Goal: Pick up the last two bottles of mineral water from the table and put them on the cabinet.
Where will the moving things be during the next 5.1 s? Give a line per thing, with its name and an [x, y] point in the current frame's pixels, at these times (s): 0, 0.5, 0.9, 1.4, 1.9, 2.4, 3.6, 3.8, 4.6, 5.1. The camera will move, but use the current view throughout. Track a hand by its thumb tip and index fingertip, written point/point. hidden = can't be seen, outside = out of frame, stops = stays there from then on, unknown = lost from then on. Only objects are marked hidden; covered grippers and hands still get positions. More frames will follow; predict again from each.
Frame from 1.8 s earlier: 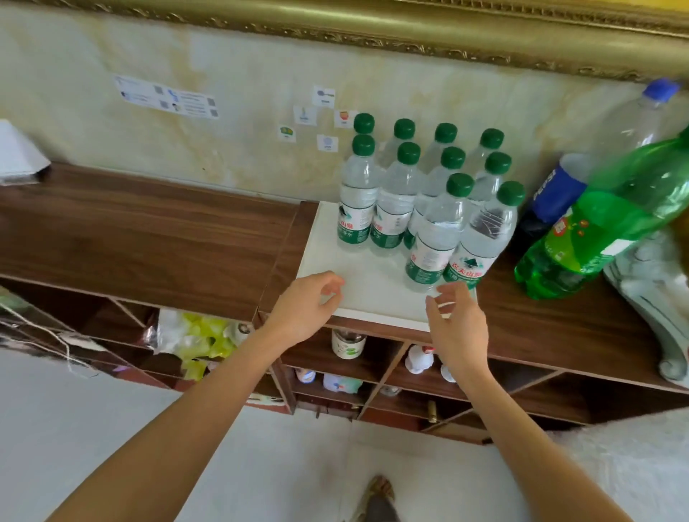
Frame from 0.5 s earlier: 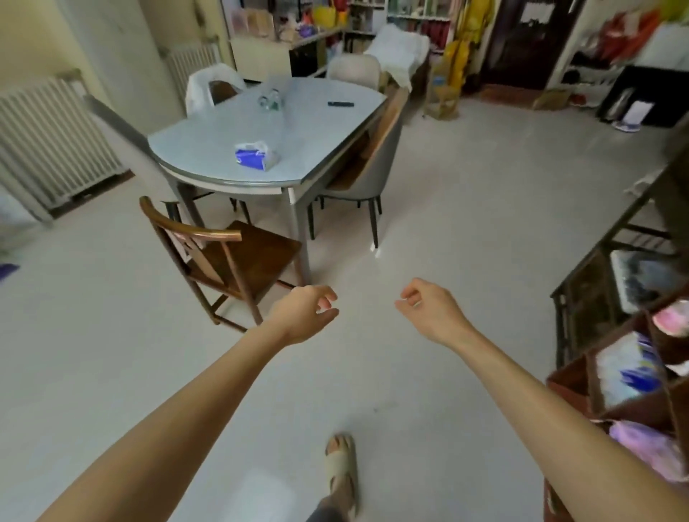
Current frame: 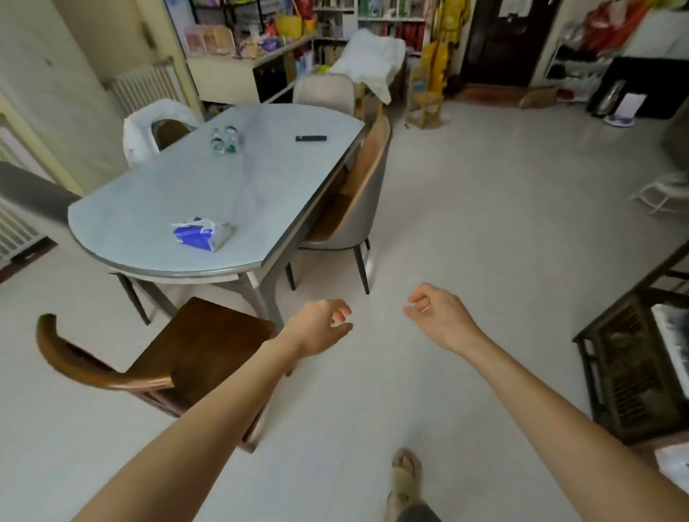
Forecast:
left hand: [353, 323]/[350, 312] [410, 165]/[409, 166] [414, 109]/[413, 110] [412, 95]/[409, 97] [378, 69]/[376, 70] [337, 57]/[334, 59] [255, 83]/[253, 87] [250, 89]/[249, 94] [235, 112]/[242, 120] [222, 132]/[237, 137]
right hand: [404, 308]/[409, 303] [433, 168]/[436, 169] [429, 115]/[431, 117] [425, 87]/[425, 88] [391, 69]/[391, 70] [346, 53]/[345, 55] [247, 69]/[244, 72] [236, 77]/[232, 81] [205, 116]/[209, 117] [200, 135]/[207, 133]

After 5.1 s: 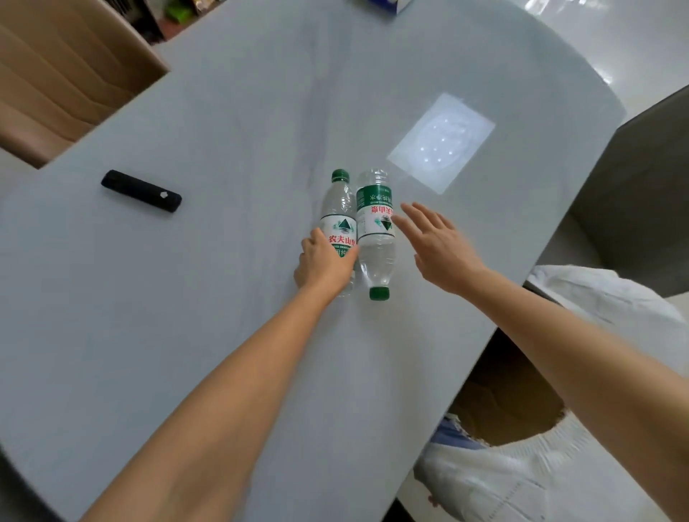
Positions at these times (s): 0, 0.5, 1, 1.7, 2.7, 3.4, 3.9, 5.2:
clear water bottle with green cap: [339, 229] [302, 249] [300, 246] [406, 391] outside outside outside outside
clear water bottle with green cap: [376, 230] [372, 233] [405, 273] [555, 500] outside outside outside outside
left hand: [358, 245]/[321, 237] [317, 268]/[281, 257] [319, 262]/[281, 249] [431, 419]/[430, 398] outside outside outside outside
right hand: [421, 248]/[395, 210] [380, 231]/[353, 221] [403, 290]/[399, 261] [546, 476]/[521, 453] outside outside outside outside

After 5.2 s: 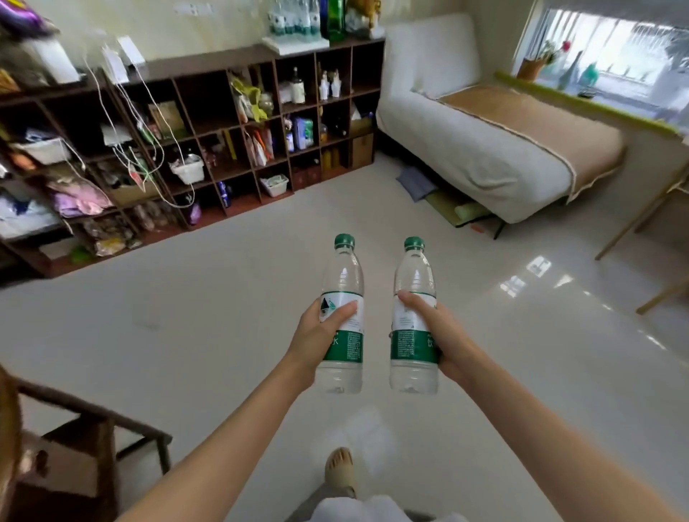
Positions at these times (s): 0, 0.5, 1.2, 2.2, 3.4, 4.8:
clear water bottle with green cap: [342, 315] [352, 152] [331, 66] [301, 32] [280, 26] [283, 28]
clear water bottle with green cap: [415, 317] [391, 151] [360, 60] [316, 22] [293, 28] [295, 29]
left hand: [354, 306]/[352, 304] [361, 144]/[359, 148] [336, 58]/[334, 64] [305, 21]/[296, 32] [288, 36]/[279, 24] [290, 39]/[281, 32]
right hand: [394, 298]/[396, 304] [379, 139]/[379, 148] [351, 50]/[353, 59] [310, 18]/[312, 19] [292, 38]/[295, 33] [298, 39]/[304, 43]

